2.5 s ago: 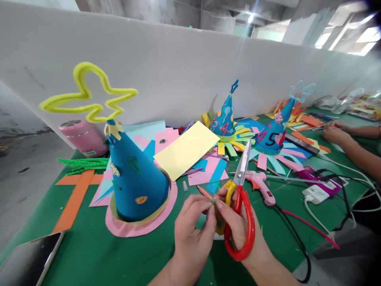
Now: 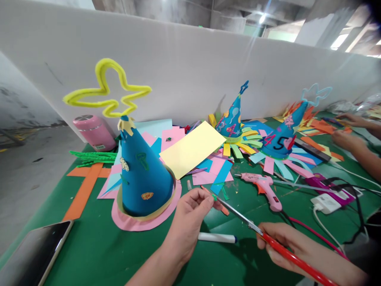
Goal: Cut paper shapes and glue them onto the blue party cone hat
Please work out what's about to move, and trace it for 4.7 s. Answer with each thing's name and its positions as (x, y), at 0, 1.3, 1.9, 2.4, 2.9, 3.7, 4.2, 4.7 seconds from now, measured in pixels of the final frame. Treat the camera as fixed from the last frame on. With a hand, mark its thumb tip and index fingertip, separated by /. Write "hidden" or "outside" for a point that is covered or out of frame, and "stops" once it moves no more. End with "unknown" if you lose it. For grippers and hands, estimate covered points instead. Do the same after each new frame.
red and yellow scissors: (265, 237) (268, 238) (269, 239) (275, 240) (280, 246) (282, 250) (282, 250) (285, 255)
small green paper shape: (214, 197) (217, 200) (217, 201) (220, 207) (221, 216) (221, 220) (221, 221) (221, 228)
left hand: (213, 197)/(212, 206) (217, 199)/(215, 207) (217, 198)/(216, 208) (221, 204)/(219, 212) (226, 214)/(222, 219) (225, 219)/(221, 223) (225, 221)/(220, 225) (225, 229)/(221, 233)
right hand: (264, 248)/(267, 250) (275, 258)/(271, 257) (270, 256)/(268, 254) (279, 261)/(279, 261) (278, 257)/(287, 268) (283, 267)/(291, 273) (285, 271)/(294, 276) (294, 276)/(299, 279)

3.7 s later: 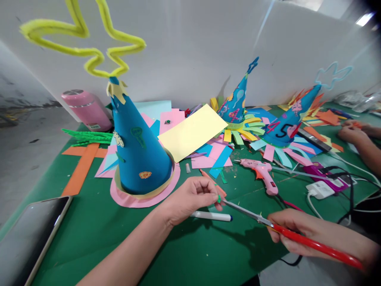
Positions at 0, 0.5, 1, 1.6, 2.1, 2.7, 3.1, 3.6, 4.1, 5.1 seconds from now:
red and yellow scissors: (275, 227) (275, 228) (277, 232) (277, 234) (277, 234) (277, 234) (275, 222) (217, 178) (212, 185) (215, 182)
small green paper shape: (219, 199) (219, 200) (218, 206) (218, 210) (217, 209) (218, 210) (211, 182) (195, 189) (194, 196) (199, 200)
left hand: (223, 198)/(219, 202) (223, 200)/(217, 203) (222, 208)/(218, 211) (218, 212)/(218, 215) (216, 211)/(217, 214) (218, 210)/(218, 215) (213, 180)/(210, 186) (195, 190)/(194, 197) (195, 198)/(194, 203) (199, 203)/(198, 208)
right hand: (275, 242)/(282, 247) (276, 245)/(284, 250) (284, 249)/(287, 252) (287, 259)/(292, 250) unknown

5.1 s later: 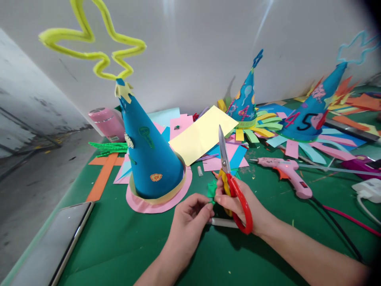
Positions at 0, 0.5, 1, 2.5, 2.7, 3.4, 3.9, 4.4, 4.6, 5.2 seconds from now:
left hand: (213, 206)/(213, 211) (212, 203)/(210, 207) (212, 204)/(212, 210) (211, 203)/(210, 209) (212, 201)/(209, 209) (212, 205)/(211, 210) (214, 209)/(214, 214) (212, 212)/(213, 219) (210, 201)/(209, 208) (210, 201)/(212, 208)
right hand: (215, 198)/(219, 188) (211, 195)/(218, 192) (211, 198)/(216, 191) (213, 187)/(220, 186) (225, 184)/(227, 180) (214, 200)/(216, 210) (217, 204)/(220, 212) (221, 203)/(222, 209) (221, 192)/(223, 200) (214, 199)/(213, 202)

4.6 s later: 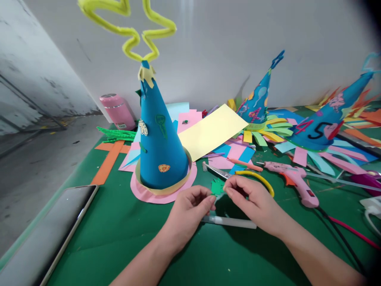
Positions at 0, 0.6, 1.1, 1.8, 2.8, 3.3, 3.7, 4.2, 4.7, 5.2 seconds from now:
small green paper shape: (216, 197) (215, 196) (216, 199) (213, 197) (209, 197) (208, 193) hidden hidden hidden hidden
pink hot glue gun: (292, 176) (292, 176) (292, 176) (292, 176) (301, 173) (291, 160) (257, 157) (219, 170) (210, 169) (195, 178)
blue cone hat with yellow star and pink brim: (161, 139) (161, 139) (161, 139) (161, 139) (161, 139) (161, 139) (161, 139) (145, 149) (149, 149) (153, 149)
left hand: (216, 197)/(215, 204) (216, 197)/(217, 204) (215, 199)/(214, 203) (218, 196)/(213, 203) (211, 195)/(208, 202) (209, 191)/(207, 197) (213, 198)/(211, 205) (181, 216)/(191, 211) (174, 205)/(184, 201) (176, 201)/(185, 201)
right hand: (228, 189)/(230, 198) (221, 196)/(219, 198) (219, 193)/(221, 202) (263, 168)/(263, 165) (302, 186)/(306, 185) (293, 178)/(287, 173) (253, 185)/(249, 176) (213, 196)/(210, 179) (205, 195)/(203, 172) (197, 201)/(191, 172)

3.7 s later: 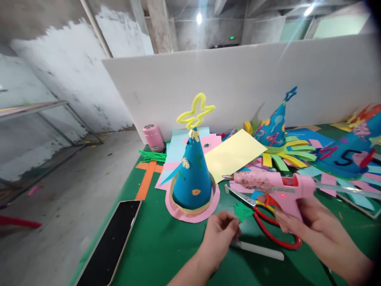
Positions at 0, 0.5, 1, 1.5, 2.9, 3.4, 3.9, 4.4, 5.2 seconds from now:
pink hot glue gun: (280, 189) (247, 198) (238, 196) (226, 203) (217, 204) (211, 204) (215, 206) (212, 206) (218, 204)
left hand: (240, 222)/(239, 228) (215, 235)/(223, 231) (207, 224)/(215, 221) (208, 220)/(215, 221) (194, 215)/(200, 213) (194, 217)/(200, 215) (195, 216)/(200, 216) stops
right hand: (279, 215)/(274, 206) (244, 221)/(239, 205) (236, 220)/(232, 198) (229, 224)/(222, 198) (217, 222)/(213, 208) (214, 220)/(208, 207) (217, 222)/(214, 213) (214, 222)/(210, 211) (219, 222)/(217, 213)

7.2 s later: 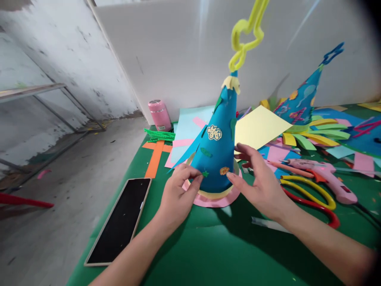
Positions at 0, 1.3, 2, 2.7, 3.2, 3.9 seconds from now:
left hand: (200, 178)/(203, 185) (201, 173)/(202, 181) (198, 170)/(192, 160) (200, 169)/(193, 159) (200, 169)/(193, 158) (203, 180)/(190, 159)
right hand: (231, 174)/(238, 147) (209, 171)/(234, 136) (208, 177)/(233, 138) (209, 179)/(232, 138) unknown

